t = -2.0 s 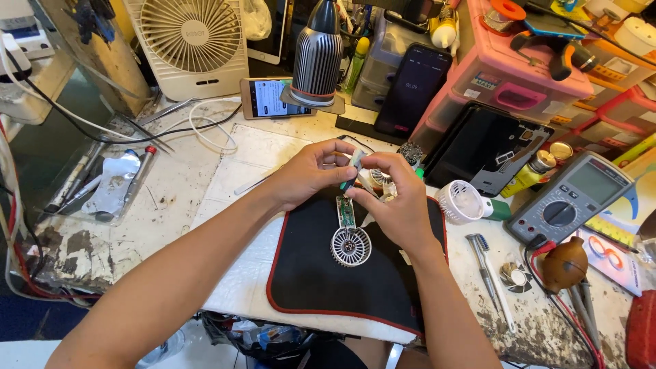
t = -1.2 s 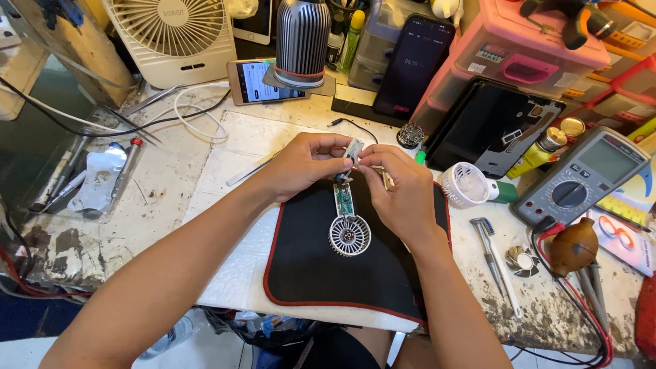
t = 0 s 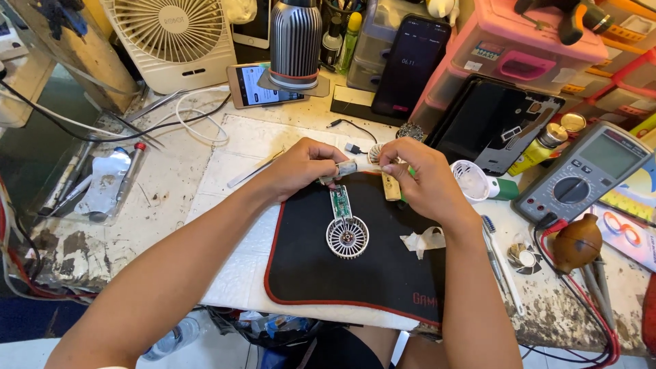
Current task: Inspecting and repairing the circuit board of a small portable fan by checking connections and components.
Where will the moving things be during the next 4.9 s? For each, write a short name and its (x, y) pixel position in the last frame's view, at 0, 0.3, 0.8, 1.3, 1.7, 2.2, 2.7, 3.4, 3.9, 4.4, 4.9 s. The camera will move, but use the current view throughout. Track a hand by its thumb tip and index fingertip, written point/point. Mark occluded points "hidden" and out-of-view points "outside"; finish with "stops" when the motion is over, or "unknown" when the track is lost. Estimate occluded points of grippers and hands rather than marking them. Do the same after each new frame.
green cylindrical battery: (342, 170) (343, 169) (342, 173) (336, 173) (331, 163) (332, 163) (344, 155) (342, 152) (332, 158) (329, 162) (316, 150)
white mini fan housing with circuit board: (345, 228) (345, 228) (345, 228) (346, 229) (343, 224) (343, 225) (341, 226) (336, 223) (334, 221) (334, 219) (329, 212)
long masking tape strip: (369, 167) (370, 162) (375, 164) (374, 166) (376, 153) (371, 201) (369, 200) (365, 191) (372, 187) (361, 185) (367, 192)
left hand: (335, 173)/(352, 172) (335, 174)/(353, 173) (332, 176)/(352, 175) (328, 172)/(348, 176) (324, 162)/(343, 164) (329, 158)/(348, 154) (348, 153)/(352, 162) (344, 147)/(344, 160) (345, 156)/(340, 163) (336, 155)/(332, 162) (324, 130)/(333, 143)
right hand: (385, 164)/(384, 169) (393, 155)/(391, 160) (397, 155)/(397, 158) (396, 160)/(394, 161) (397, 152)/(396, 136) (355, 159)/(353, 164) (360, 155)/(356, 161) (360, 154)/(357, 160) (357, 161)/(354, 169) (346, 167)/(351, 174) (363, 159)/(361, 170)

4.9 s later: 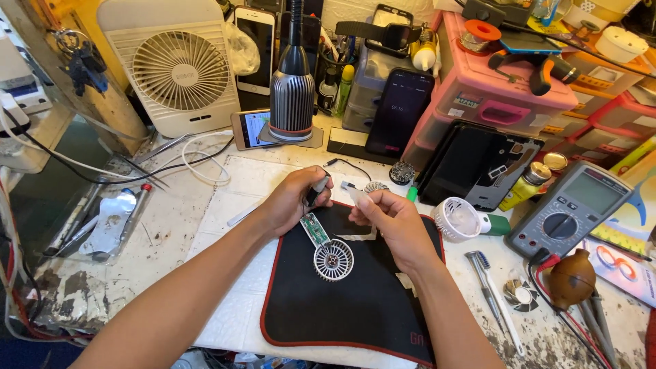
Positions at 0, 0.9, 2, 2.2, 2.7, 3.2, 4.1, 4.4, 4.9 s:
green cylindrical battery: (316, 191) (322, 188) (326, 186) (326, 187) (328, 186) (340, 193) (349, 198) stops
white mini fan housing with circuit board: (328, 250) (329, 252) (330, 255) (329, 258) (339, 266) (341, 266) (342, 261) (339, 256) (339, 257)
long masking tape strip: (364, 232) (425, 245) (418, 278) (413, 276) (412, 294) stops
short masking tape strip: hidden hidden (333, 176) (331, 176) (332, 175) (342, 190) (353, 196) stops
left hand: (323, 173)/(331, 184) (320, 169)/(345, 182) (330, 185)/(337, 170) (331, 187)/(334, 173) (331, 181)/(336, 172) (340, 199)/(347, 181) (344, 208)/(350, 189) (346, 210)/(351, 191) (348, 212)/(348, 196)
right hand: (359, 200)/(358, 210) (458, 244)/(429, 230) (417, 318)/(395, 289) (409, 292)/(405, 284) (353, 182)/(347, 177) (368, 197)/(362, 182) (365, 204)/(361, 183) (359, 208)/(354, 189) (354, 205)/(355, 184)

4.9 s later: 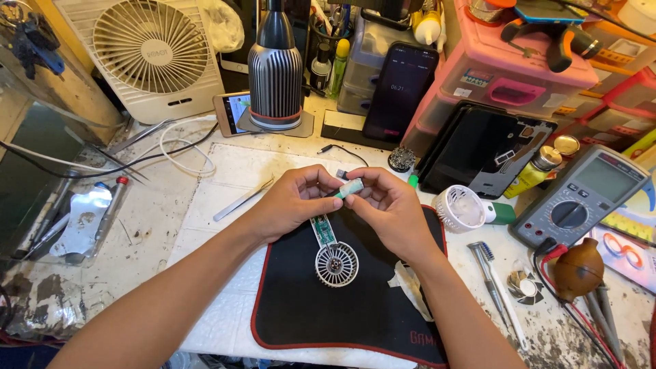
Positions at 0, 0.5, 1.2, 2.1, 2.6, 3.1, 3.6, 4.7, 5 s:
short masking tape strip: (352, 187) (351, 185) (357, 184) (359, 181) stops
left hand: (342, 206)/(342, 189) (342, 204)/(343, 189) (345, 200)/(347, 187) (342, 198)/(356, 187) (347, 200)/(351, 181) stops
right hand: (348, 199)/(349, 176) (347, 196)/(348, 171) (350, 197)/(353, 170) (353, 195)/(353, 166) (354, 194)/(355, 165) (355, 193)/(355, 166) (354, 195)/(354, 162) (355, 195)/(355, 157) (354, 196)/(358, 158)

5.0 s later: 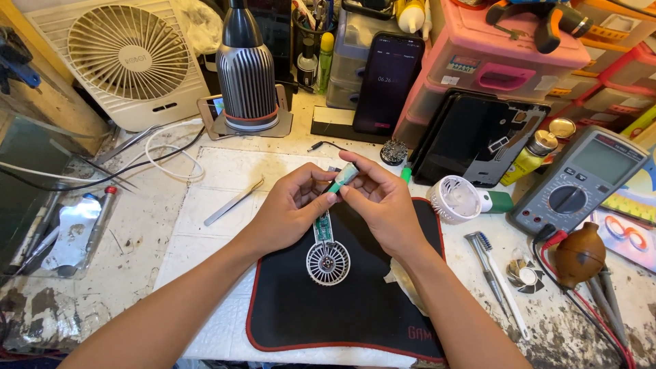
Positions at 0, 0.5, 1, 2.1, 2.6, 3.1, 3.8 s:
green cylindrical battery: (341, 179) (341, 179) (342, 175) (330, 188) (329, 186) (326, 190) (330, 199)
short masking tape strip: (347, 173) (347, 174) (350, 170) hidden (342, 182) (340, 184) (346, 192)
left hand: (335, 192)/(340, 173) (339, 197)/(342, 182) (334, 188)/(340, 172) (334, 191)/(336, 181) (326, 189)/(334, 176) (335, 195)/(337, 185) (334, 206)/(337, 201)
right hand: (343, 192)/(345, 153) (341, 189)/(344, 152) (363, 170)/(347, 153) (347, 177)/(345, 181) (344, 188)/(342, 176) (347, 183)/(344, 189) (357, 181)/(355, 190)

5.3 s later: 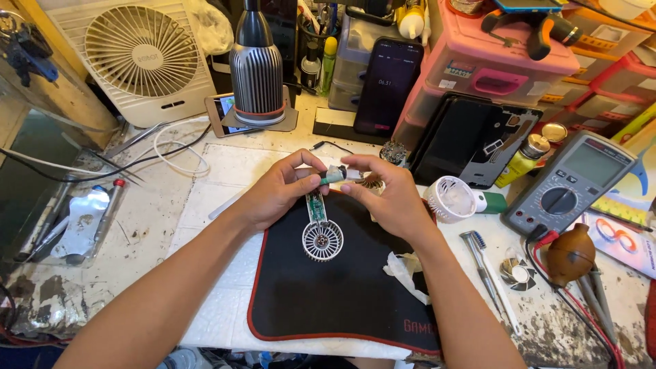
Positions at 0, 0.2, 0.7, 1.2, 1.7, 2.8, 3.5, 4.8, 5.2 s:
green cylindrical battery: (328, 176) (329, 178) (333, 172) (332, 170) (327, 171) (325, 168) (324, 168) (351, 187) (349, 184)
short masking tape strip: (348, 174) (340, 175) (338, 171) (338, 170) (337, 173) (306, 194) (403, 269) stops
left hand: (319, 179)/(324, 169) (330, 190)/(338, 172) (332, 178)/(342, 168) (330, 173)/(336, 163) (329, 174)/(331, 163) (332, 177)/(320, 166) (334, 178)/(324, 166) (340, 205)/(338, 158) (334, 194)/(338, 176)
right hand: (341, 188)/(343, 160) (339, 184)/(345, 177) (340, 176)/(351, 181) (339, 178)/(346, 187) (333, 185)/(339, 195) (313, 198)/(322, 198) (404, 273)/(416, 269) (364, 195)/(365, 175) (361, 212)/(368, 154)

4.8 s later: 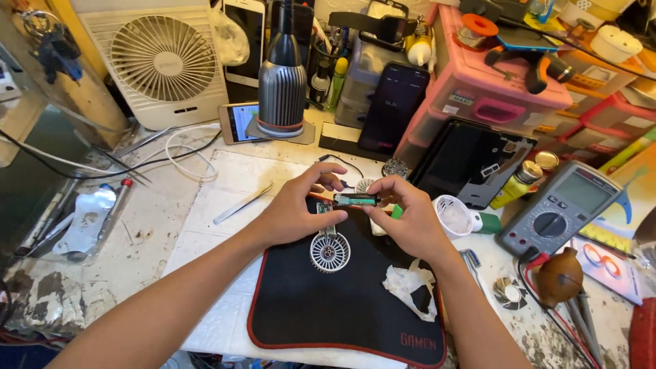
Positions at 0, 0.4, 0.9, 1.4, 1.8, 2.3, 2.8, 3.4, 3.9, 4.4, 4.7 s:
white mini fan housing with circuit board: (328, 243) (331, 249) (334, 248) (333, 252) (333, 252) (333, 252) (331, 254) (333, 257) (334, 268) (335, 260) (349, 274)
left hand: (343, 217)/(344, 172) (338, 207)/(343, 189) (335, 211)/(346, 188) (331, 204)/(345, 191) (331, 199)/(342, 197) (332, 202)/(340, 200) (332, 202)/(336, 208) (327, 193)/(330, 201) (321, 183)/(328, 191) (317, 175)/(320, 177) (372, 246)/(370, 246)
right hand: (367, 210)/(369, 190) (364, 226)/(373, 171) (367, 204)/(361, 189) (367, 202)/(361, 188) (368, 200)/(362, 186) (364, 208)/(357, 190) (364, 207)/(359, 195) (364, 208)/(358, 197) (359, 213)/(356, 202) (367, 208)/(363, 194) (367, 206)/(364, 190)

